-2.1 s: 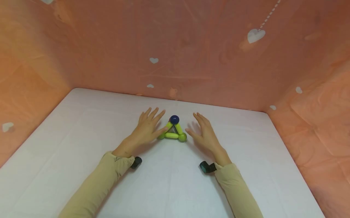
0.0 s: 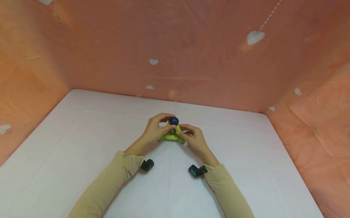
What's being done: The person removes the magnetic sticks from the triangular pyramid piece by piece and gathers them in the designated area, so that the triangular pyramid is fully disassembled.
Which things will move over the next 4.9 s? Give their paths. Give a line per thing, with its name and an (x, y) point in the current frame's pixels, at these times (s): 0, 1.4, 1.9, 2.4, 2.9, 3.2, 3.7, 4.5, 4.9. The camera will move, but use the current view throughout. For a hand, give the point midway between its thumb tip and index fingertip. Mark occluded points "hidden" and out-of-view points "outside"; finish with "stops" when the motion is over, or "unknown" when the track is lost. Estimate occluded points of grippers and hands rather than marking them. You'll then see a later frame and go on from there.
dark blue magnetic ball: (174, 121) (166, 119) (157, 119) (151, 122) (150, 122) (149, 124) (148, 126) stops
lime green magnetic stick: hidden (170, 122) (164, 121) (160, 122) (160, 122) (159, 123) stops
lime green magnetic stick: (168, 128) (166, 131) (162, 130) (159, 131) (158, 131) (157, 132) stops
left hand: (173, 121) (165, 118) (157, 118) (150, 121) (150, 122) (148, 124) (147, 126) stops
right hand: (174, 130) (178, 130) (184, 127) (190, 128) (190, 127) (191, 130) (193, 134) (186, 129) (175, 123)

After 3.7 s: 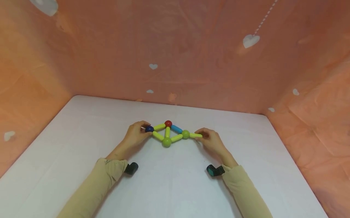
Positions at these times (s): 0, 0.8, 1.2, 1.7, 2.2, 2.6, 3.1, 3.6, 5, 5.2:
right hand: (194, 136) (187, 131) (175, 125) (162, 122) (154, 126) (154, 128) (155, 126) (160, 123) (157, 140) (157, 140)

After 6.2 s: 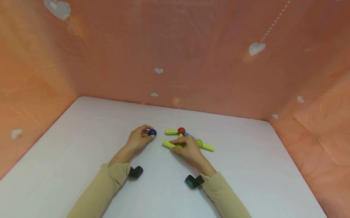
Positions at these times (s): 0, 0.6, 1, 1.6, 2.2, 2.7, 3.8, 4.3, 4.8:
dark blue magnetic ball: (152, 133) (151, 125) (154, 118) (157, 113) stops
left hand: (151, 133) (149, 125) (151, 117) (154, 112) (154, 113) (154, 113) (152, 125) (161, 129) (167, 132)
right hand: (169, 146) (169, 147) (170, 147) (170, 147) (170, 147) (170, 147) (176, 141) (178, 132) (177, 131)

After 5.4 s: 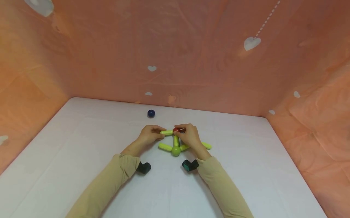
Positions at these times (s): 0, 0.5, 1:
lime green magnetic stick: (166, 133) (167, 133) (154, 133)
left hand: (162, 133) (163, 135) (149, 134)

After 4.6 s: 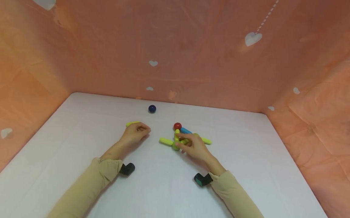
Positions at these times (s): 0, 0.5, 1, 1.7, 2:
left hand: (147, 130) (157, 137) (161, 140) (160, 144) (159, 145)

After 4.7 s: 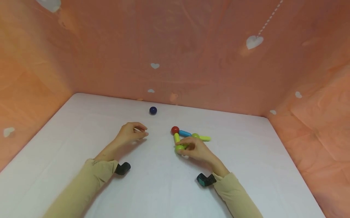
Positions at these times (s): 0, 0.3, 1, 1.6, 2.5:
red magnetic ball: (175, 130) (173, 132) (174, 131) (172, 132) (170, 136)
left hand: (144, 132) (153, 133) (169, 130) (173, 131) (169, 136)
right hand: (175, 150) (176, 150) (186, 135) (183, 134) (187, 134)

